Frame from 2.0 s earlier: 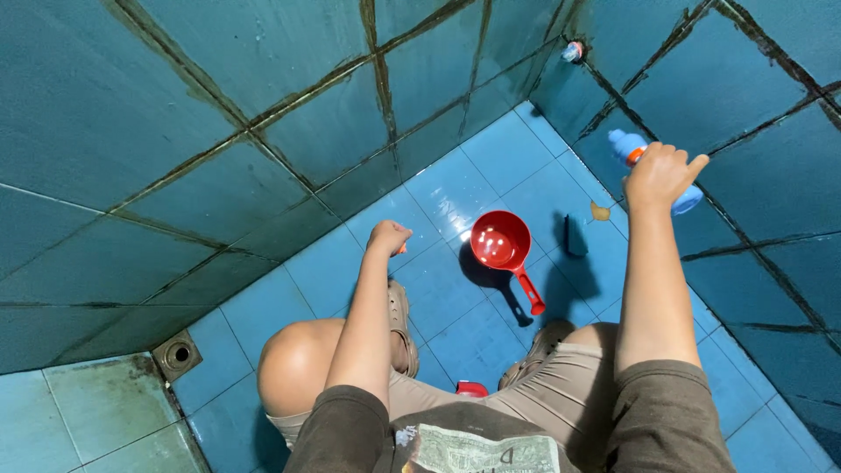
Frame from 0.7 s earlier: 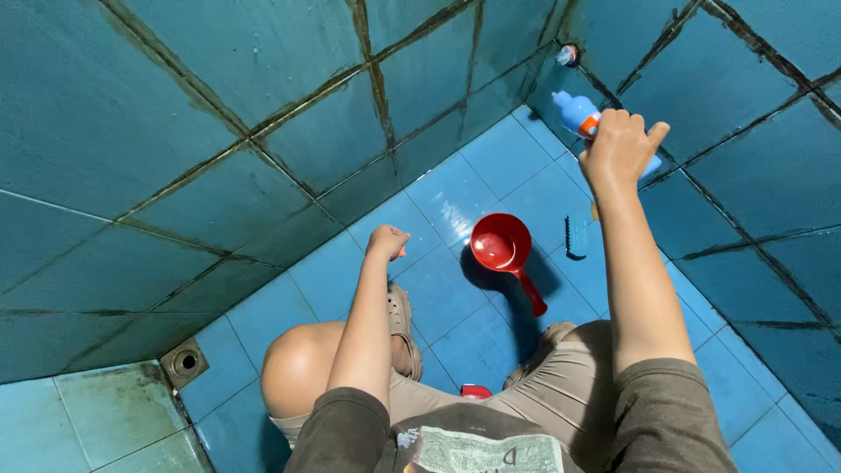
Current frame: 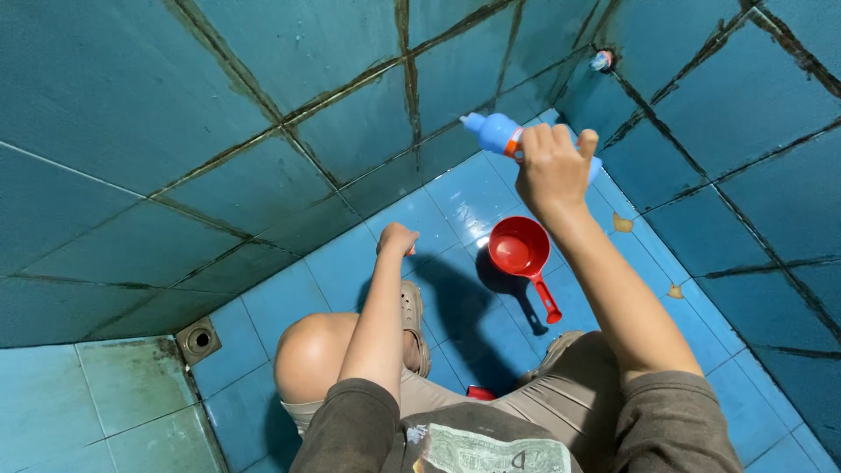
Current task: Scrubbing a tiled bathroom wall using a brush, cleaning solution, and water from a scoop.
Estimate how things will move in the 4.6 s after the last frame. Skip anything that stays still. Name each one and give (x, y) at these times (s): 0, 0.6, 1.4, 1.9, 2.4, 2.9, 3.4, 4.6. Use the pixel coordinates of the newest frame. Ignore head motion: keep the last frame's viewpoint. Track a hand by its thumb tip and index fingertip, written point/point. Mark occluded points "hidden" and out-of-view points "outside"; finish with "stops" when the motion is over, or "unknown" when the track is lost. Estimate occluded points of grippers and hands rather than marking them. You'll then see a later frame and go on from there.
blue cleaner bottle: (532, 146) (590, 131) (658, 131) (692, 102) (676, 94) (703, 96) (700, 133) (688, 135)
right hand: (535, 151)/(530, 148) (591, 139)/(588, 133) (653, 128)/(646, 129) (695, 121)/(689, 103) (685, 107)/(673, 96) (696, 111)/(690, 94) (690, 134)/(681, 135) (689, 143)/(680, 136)

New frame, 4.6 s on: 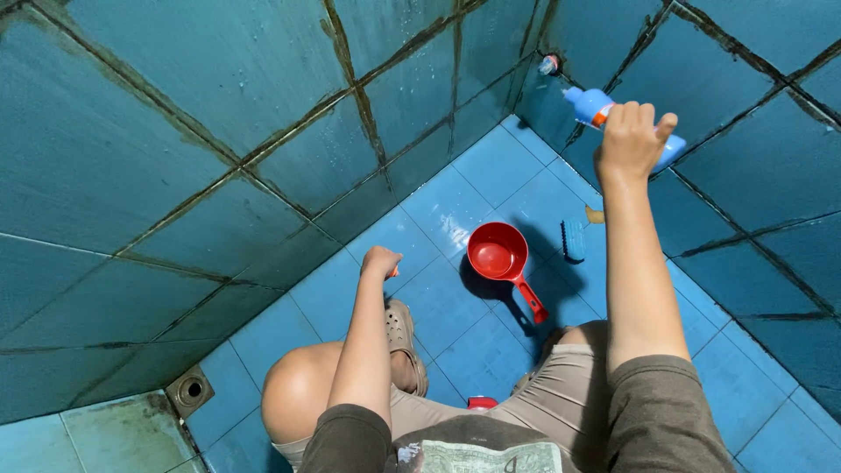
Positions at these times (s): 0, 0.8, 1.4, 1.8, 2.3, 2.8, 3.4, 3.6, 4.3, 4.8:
blue cleaner bottle: (626, 125) (596, 128) (632, 113) (582, 166) (524, 236) (520, 240) (515, 239) (515, 240) (514, 246) (519, 251)
orange bottle cap: (396, 272) (393, 274) (394, 274) (416, 248) (467, 210) (487, 204) (486, 214) (490, 214) (492, 226) (495, 224)
left hand: (401, 255)/(396, 269) (400, 258)/(395, 270) (401, 256)/(396, 269) (423, 237)/(423, 226) (459, 194)/(467, 207) (488, 209)/(478, 194) (491, 219)/(480, 207) (494, 221)/(477, 183) (490, 224)/(475, 219) (497, 236)/(491, 222)
right hand: (628, 131)/(618, 127) (590, 125)/(587, 127) (629, 129)/(629, 117) (569, 173)/(584, 166) (517, 243)/(527, 228) (512, 255)/(525, 233) (511, 255)/(517, 231) (508, 255)/(516, 232) (511, 259)/(513, 235) (508, 267)/(518, 244)

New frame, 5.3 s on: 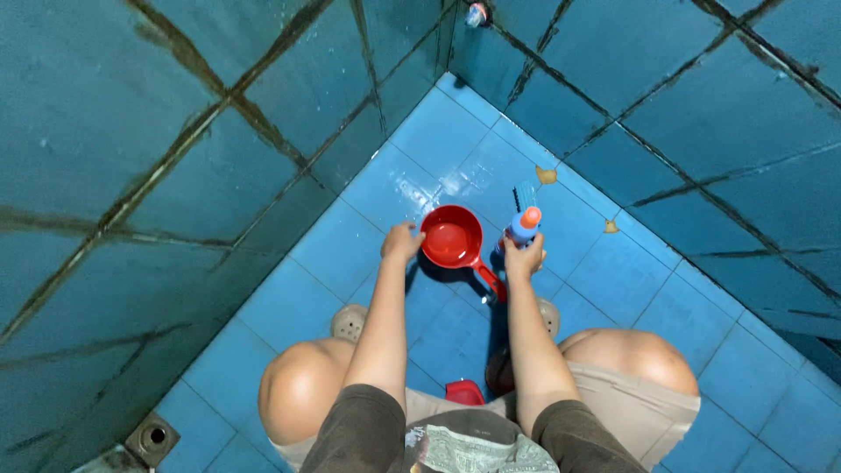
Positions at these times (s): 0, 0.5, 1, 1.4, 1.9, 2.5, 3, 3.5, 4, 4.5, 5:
blue cleaner bottle: (520, 234) (516, 227) (510, 221) stops
red water scoop: (451, 238) (449, 244) (458, 242) (465, 235) (461, 252) (455, 237) (453, 251) (452, 275) (456, 254) (444, 258) (389, 255)
blue scrub brush: (524, 197) (524, 197) (524, 197) (524, 197) (524, 197) (524, 197) (524, 197) (524, 197) (524, 197) (527, 191) (402, 106)
left hand: (427, 233)/(416, 224) (428, 237)/(424, 237) (432, 248)/(439, 241) (440, 233)/(439, 225) (438, 238)/(429, 232) (443, 237)/(441, 226) (450, 254)/(459, 243) (439, 255)/(448, 257) (449, 219)/(445, 223) (413, 245)/(420, 243) (356, 259)/(364, 256)
right hand: (503, 237)/(532, 229) (508, 239)/(535, 236) (501, 239)/(523, 236) (501, 241)/(497, 263) (477, 253)/(471, 279) (464, 256)/(472, 252) (473, 260)/(472, 257) (442, 265)/(437, 273) (533, 179)/(535, 178) (522, 216)/(543, 192) (396, 127)/(422, 78)

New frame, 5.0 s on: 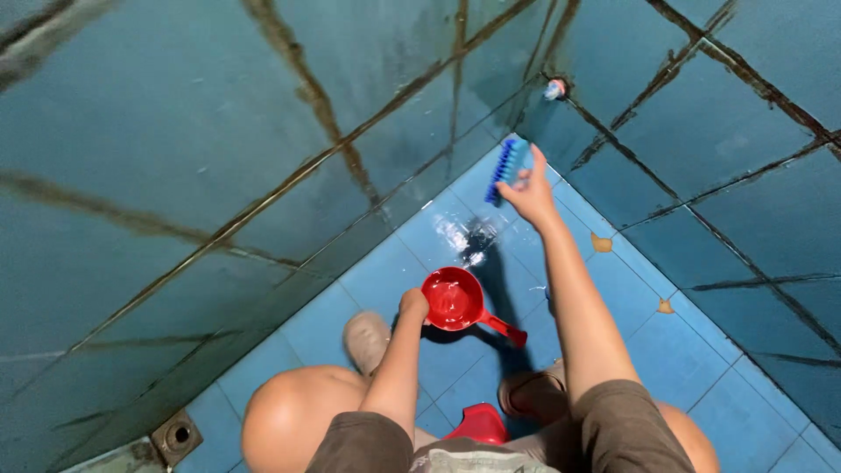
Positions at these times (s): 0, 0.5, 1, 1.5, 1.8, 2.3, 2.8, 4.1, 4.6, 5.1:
red water scoop: (452, 300) (420, 300) (428, 305) stops
blue scrub brush: (507, 169) (411, 132) (451, 96) (457, 109) (434, 149) (430, 138) (435, 116) (421, 136) (443, 132) (459, 129)
left hand: (420, 298)/(427, 295) (388, 304)/(397, 302) (403, 309)/(401, 306) (405, 308)/(403, 306) (405, 310)/(401, 307) (403, 310)/(398, 306) (403, 312)/(399, 308) (402, 306)/(395, 301) (404, 306)/(401, 303) (405, 309)/(401, 305)
right hand: (499, 187)/(532, 148) (399, 156)/(427, 109) (439, 127)/(468, 82) (439, 134)/(472, 94) (421, 166)/(455, 132) (415, 157)/(452, 122) (425, 127)/(472, 93) (413, 144)/(458, 120) (432, 142)/(472, 121) (444, 147)/(485, 118)

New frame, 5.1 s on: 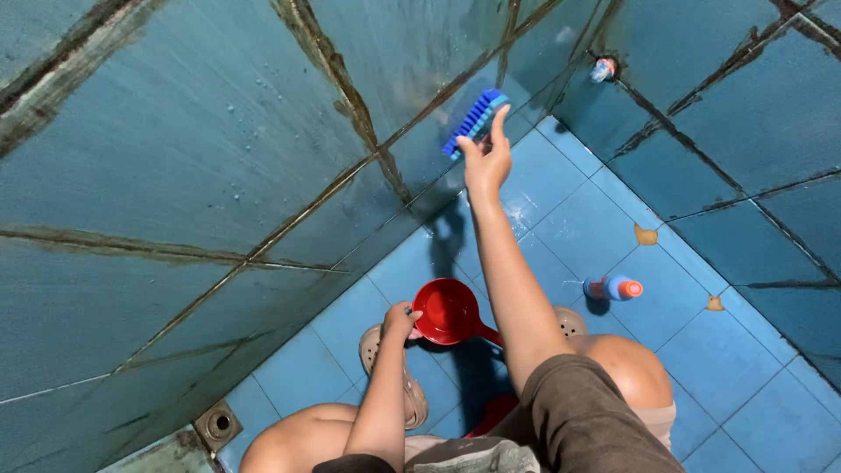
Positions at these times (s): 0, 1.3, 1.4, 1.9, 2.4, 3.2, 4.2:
red water scoop: (445, 311) (429, 279) (430, 268) (448, 238) (443, 229) (424, 266) (430, 260)
blue scrub brush: (474, 124) (506, 205) (504, 210) (510, 221) (495, 213) (497, 93) (485, 105)
left hand: (420, 310)/(416, 305) (420, 289)/(434, 299) (416, 277)/(426, 290) (457, 278)/(439, 267) (451, 270)/(433, 265) (417, 285)/(416, 308) (414, 279)/(409, 289)
right hand: (458, 143)/(503, 110) (503, 200)/(519, 188) (500, 208)/(516, 197) (508, 216)/(514, 214) (481, 219)/(499, 211) (480, 116)/(524, 80) (479, 108)/(509, 99)

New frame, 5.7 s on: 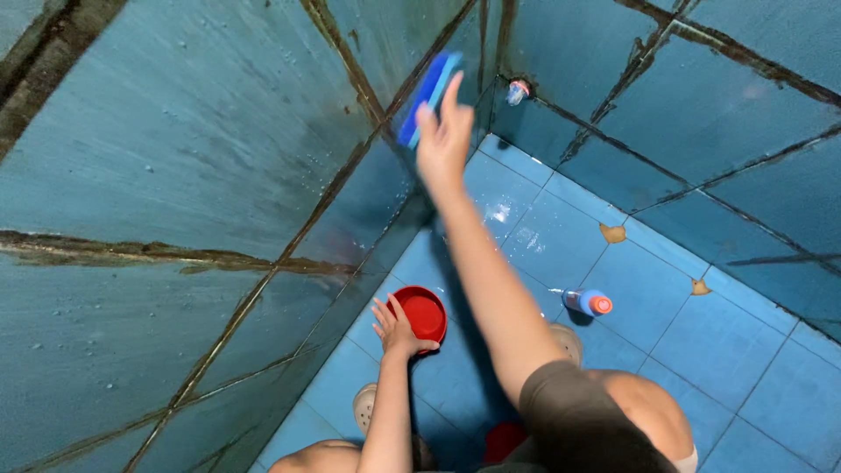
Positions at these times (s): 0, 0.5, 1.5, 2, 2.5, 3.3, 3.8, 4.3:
red water scoop: (418, 317) (415, 313) (407, 313) (406, 318) (405, 321) (413, 314) (401, 321) (384, 337)
blue scrub brush: (430, 99) (446, 113) (448, 61) (432, 95) (426, 129) (402, 148) (381, 172) (368, 200)
left hand: (439, 349)/(386, 293) (436, 346)/(384, 292) (427, 348)/(375, 296) (426, 351)/(375, 298) (428, 353)/(375, 305) (410, 333)/(383, 335) (389, 345)/(393, 358) (373, 365)/(377, 379)
right hand: (426, 100)/(463, 63) (437, 118)/(469, 93) (440, 78)/(472, 54) (427, 105)/(461, 78) (417, 146)/(447, 124) (389, 168)/(426, 139) (368, 189)/(408, 161) (356, 216)/(390, 186)

